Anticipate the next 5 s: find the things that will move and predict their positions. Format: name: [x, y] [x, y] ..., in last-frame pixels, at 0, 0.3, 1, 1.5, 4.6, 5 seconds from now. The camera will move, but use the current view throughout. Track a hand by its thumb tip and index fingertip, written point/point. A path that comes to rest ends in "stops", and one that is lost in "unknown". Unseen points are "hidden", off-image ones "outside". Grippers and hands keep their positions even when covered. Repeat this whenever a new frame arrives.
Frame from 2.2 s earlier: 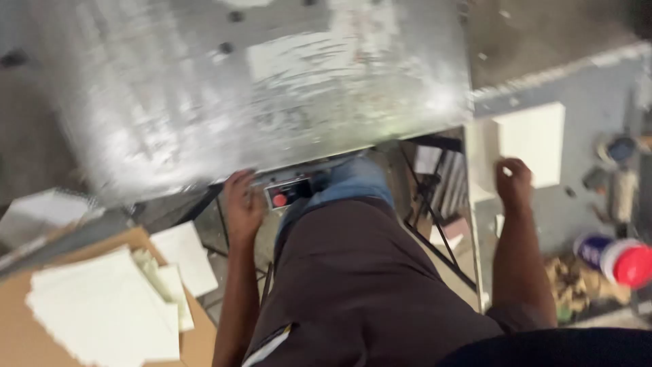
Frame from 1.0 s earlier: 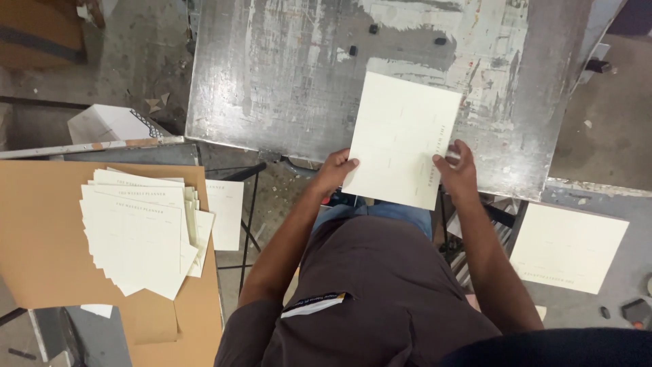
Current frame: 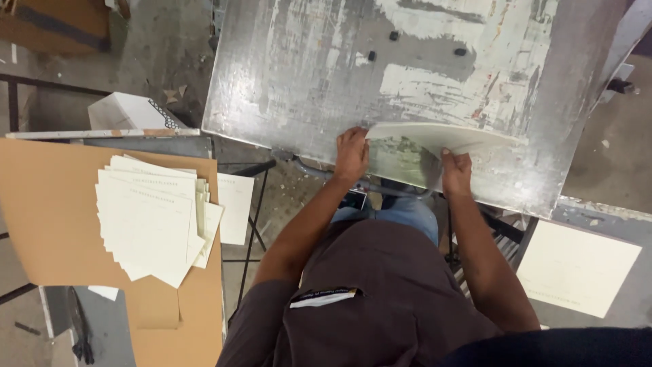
cream weekly planner sheet: [433, 143] [419, 110] [412, 105] [407, 106] hidden hidden
left hand: [366, 142]/[369, 131] [362, 142]/[367, 136] [362, 138]/[359, 125] [358, 156]/[350, 122] [317, 202]/[323, 197] [341, 194]/[345, 185]
right hand: [443, 152]/[446, 140] [442, 143]/[443, 129] [442, 119]/[447, 106] [440, 116]/[447, 104] [457, 215]/[458, 203] [435, 178]/[436, 172]

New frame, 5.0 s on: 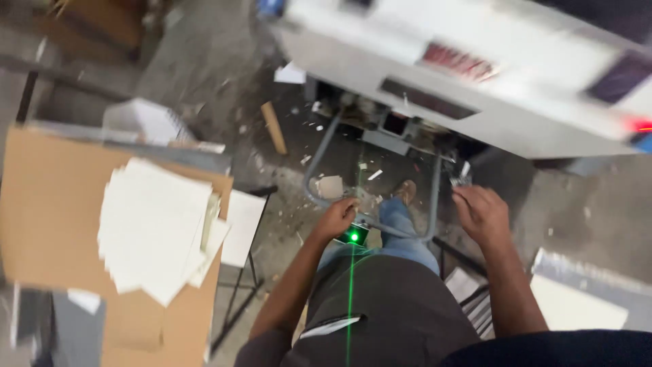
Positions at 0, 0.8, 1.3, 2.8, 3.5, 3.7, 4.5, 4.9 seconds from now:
cream weekly planner sheet: hidden [461, 113] [463, 118] [444, 163] [475, 149] [469, 142] outside [542, 72]
left hand: [355, 212]/[359, 204] [422, 146]/[411, 137] [419, 143]/[408, 145] [404, 190]/[407, 189] [422, 128]/[423, 125] [416, 128]/[417, 124] [494, 4]/outside [456, 72]/[462, 55]
right hand: [456, 195]/[457, 188] [491, 161]/[496, 152] [496, 161]/[497, 156] [477, 199]/[473, 189] [538, 158]/[539, 142] [526, 156]/[533, 138] [583, 92]/[608, 62] [535, 140]/[544, 119]

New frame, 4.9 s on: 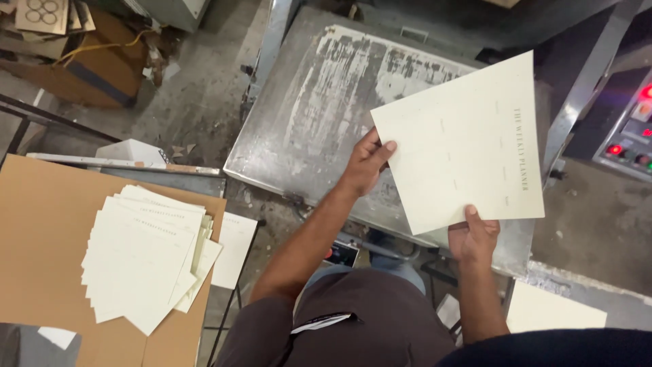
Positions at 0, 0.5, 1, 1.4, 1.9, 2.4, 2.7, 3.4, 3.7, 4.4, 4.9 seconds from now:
cream weekly planner sheet: [467, 146] [444, 167] [437, 205] [440, 235] [404, 239] [541, 347] [545, 347] [545, 344] [540, 336] [542, 334] [545, 335]
left hand: [392, 144]/[398, 128] [385, 165]/[385, 153] [413, 194]/[409, 174] [432, 219]/[426, 202] [378, 221]/[378, 206] [519, 310]/[532, 294] [519, 316]/[535, 295] [523, 316]/[539, 291] [523, 316]/[537, 290] [511, 297]/[518, 283] [513, 302]/[517, 291]
right hand: [468, 206]/[477, 185] [451, 224]/[458, 205] [441, 304]/[442, 299] outside outside [523, 352]/[536, 326] [534, 352]/[548, 323] [535, 349]/[549, 319] [543, 353]/[565, 328] [537, 343]/[556, 319] [537, 342]/[553, 316]

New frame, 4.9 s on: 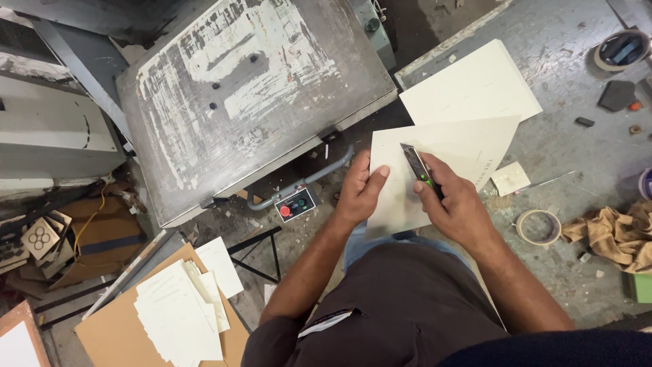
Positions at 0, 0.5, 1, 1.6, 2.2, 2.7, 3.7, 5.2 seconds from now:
cream weekly planner sheet: [436, 169] [417, 168] [423, 175] [418, 182] [417, 173] [415, 173] [409, 176] [405, 177]
green and black utility knife: [425, 178] [419, 180] [438, 165] [438, 132] [421, 174] [419, 175] [431, 173] [441, 170]
left hand: [387, 168]/[390, 156] [383, 174]/[389, 159] [375, 168]/[375, 146] [384, 185]/[388, 155] [380, 183]/[389, 169] [383, 187]/[392, 173] [369, 186]/[383, 172] [365, 184]/[378, 171]
right hand: [416, 185]/[419, 153] [416, 189]/[414, 155] [433, 174]/[436, 146] [437, 138]/[443, 107] [417, 190]/[414, 158] [418, 191]/[415, 158] [423, 189]/[422, 157] [431, 185]/[429, 152]

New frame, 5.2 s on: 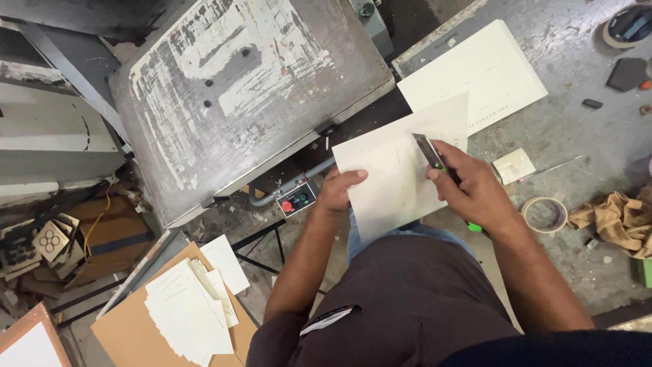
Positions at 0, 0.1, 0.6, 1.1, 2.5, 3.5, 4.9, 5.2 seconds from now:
cream weekly planner sheet: [402, 166] [400, 163] [399, 166] [402, 169] [399, 164] [418, 153] [423, 156] [412, 149]
green and black utility knife: [439, 168] [439, 167] [436, 168] [434, 163] [443, 158] [448, 182] [457, 160] [456, 166]
left hand: [361, 175]/[375, 160] [359, 175]/[373, 162] [355, 177]/[370, 163] [378, 186]/[392, 144] [355, 175]/[366, 155] [394, 204]/[414, 175] [421, 227]/[432, 172] [422, 218]/[431, 164]
right hand: [429, 175]/[427, 141] [431, 172]/[430, 138] [425, 174]/[425, 139] [427, 171]/[422, 136] [436, 160]/[434, 127] [440, 166]/[430, 140] [441, 161]/[439, 151] [442, 167]/[439, 157]

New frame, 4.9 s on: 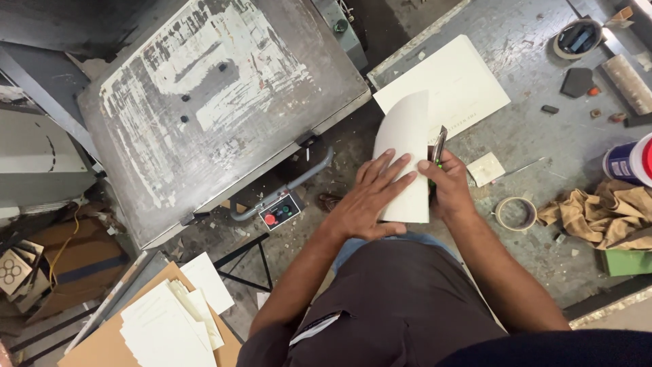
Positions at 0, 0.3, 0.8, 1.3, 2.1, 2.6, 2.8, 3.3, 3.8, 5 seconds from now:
cream weekly planner sheet: [403, 158] [392, 152] [395, 169] [393, 159] [404, 127] [392, 158] [391, 160] [394, 160] [391, 161] [393, 171]
green and black utility knife: [436, 160] [435, 166] [434, 173] [421, 173] [395, 177] [398, 163] [398, 164] [399, 165] [395, 163] [405, 160]
left hand: [406, 227]/[413, 173] [406, 218]/[411, 165] [399, 181]/[386, 126] [379, 182]/[368, 134] [360, 155]/[373, 152] [370, 161]/[374, 147] [371, 163]/[371, 145] [374, 166]/[375, 149] [375, 167]/[379, 151] [375, 173]/[374, 144]
right hand: [421, 162]/[418, 153] [422, 167]/[418, 158] [419, 179]/[415, 167] [404, 179]/[405, 170] [397, 183]/[384, 172] [395, 168]/[391, 149] [394, 168]/[390, 150] [395, 168]/[392, 152] [403, 170]/[400, 151] [403, 166]/[398, 148]

